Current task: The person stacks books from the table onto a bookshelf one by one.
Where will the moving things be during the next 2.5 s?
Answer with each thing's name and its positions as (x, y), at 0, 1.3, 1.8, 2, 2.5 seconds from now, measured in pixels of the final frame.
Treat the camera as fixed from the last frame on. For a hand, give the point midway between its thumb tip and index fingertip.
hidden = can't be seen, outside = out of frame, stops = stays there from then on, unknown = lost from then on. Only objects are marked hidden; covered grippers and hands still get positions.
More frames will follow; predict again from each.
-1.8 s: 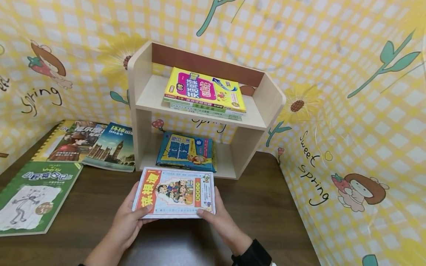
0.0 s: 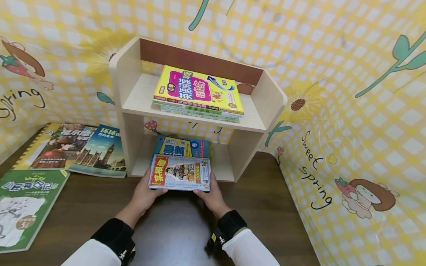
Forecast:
pale blue cartoon book with red title: (180, 173) (181, 156) stops
left hand: (155, 175) (156, 159) (158, 156) (157, 156) (154, 163)
right hand: (195, 178) (193, 164) (193, 162) (193, 161) (194, 166)

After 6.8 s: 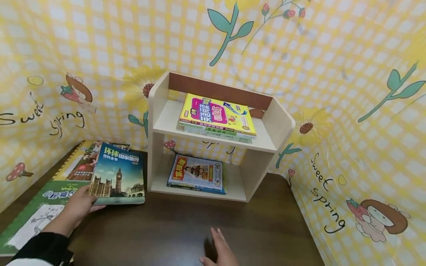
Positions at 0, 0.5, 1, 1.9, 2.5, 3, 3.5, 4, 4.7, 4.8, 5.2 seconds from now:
blue Big Ben book: (118, 174) (111, 213) (145, 239) (188, 203) (187, 220) (184, 235) (190, 229) (188, 215) (183, 199) (184, 199) (180, 202)
left hand: (90, 189) (75, 235) unknown
right hand: (199, 243) (192, 238) (174, 233) (205, 209) (208, 211) (206, 215) (209, 206) (227, 188) (211, 208) (210, 209) (208, 210)

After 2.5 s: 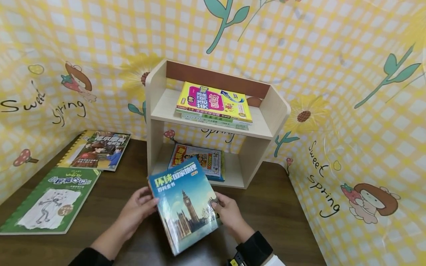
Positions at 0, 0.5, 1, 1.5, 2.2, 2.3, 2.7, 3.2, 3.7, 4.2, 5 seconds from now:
blue Big Ben book: (185, 205) (183, 218) (188, 213) (186, 200) (181, 184) (181, 184) (178, 186) (180, 190) (192, 180) (198, 173) (193, 169)
left hand: (149, 193) (152, 192) (155, 193) (151, 187) (145, 182) (146, 182) (145, 188) (146, 195) (157, 186) (169, 177) (168, 175)
right hand: (206, 196) (203, 200) (206, 192) (224, 176) (208, 193) (207, 194) (205, 195) (206, 197) (217, 192) (217, 185) (209, 181)

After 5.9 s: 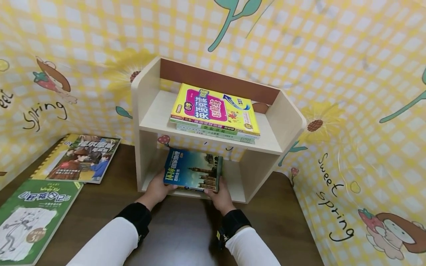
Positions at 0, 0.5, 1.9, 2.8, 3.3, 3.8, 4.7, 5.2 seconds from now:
blue Big Ben book: (193, 169) (193, 168) (191, 178) stops
green Wimpy Kid book: (28, 221) (28, 221) (28, 221) (28, 221) (28, 226) (33, 224) (155, 232) (175, 218)
left hand: (166, 174) (166, 172) (122, 192) outside outside (1, 233) (128, 233) (153, 223)
right hand: (208, 182) (208, 182) (199, 217) (180, 243) (181, 244) (179, 240) (188, 218) (192, 221)

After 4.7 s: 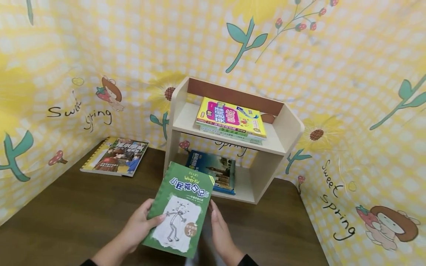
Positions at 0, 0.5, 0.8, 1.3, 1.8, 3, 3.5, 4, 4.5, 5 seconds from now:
green Wimpy Kid book: (180, 210) (195, 204) (198, 204) (201, 208) (202, 222) (206, 207) (205, 202) (202, 185) (213, 166) (227, 133)
left hand: (159, 209) (177, 206) (179, 207) (176, 202) (172, 189) (177, 196) (175, 197) (170, 186) (178, 167) (197, 129)
right hand: (206, 202) (209, 207) (210, 207) (216, 205) (216, 208) (233, 190) (229, 188) (226, 188) (240, 175) (248, 141)

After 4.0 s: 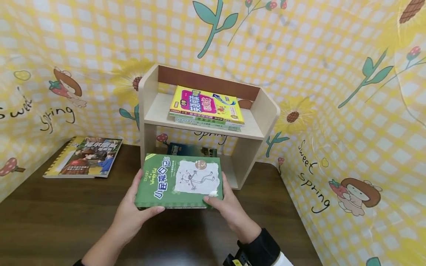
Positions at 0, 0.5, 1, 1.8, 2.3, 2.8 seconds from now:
green Wimpy Kid book: (180, 180) (189, 160) (203, 123) (203, 111) (205, 105) (205, 103)
left hand: (146, 185) (152, 164) (170, 121) (175, 108) unknown
right hand: (207, 181) (219, 166) (226, 131) (223, 119) (223, 112) (221, 111)

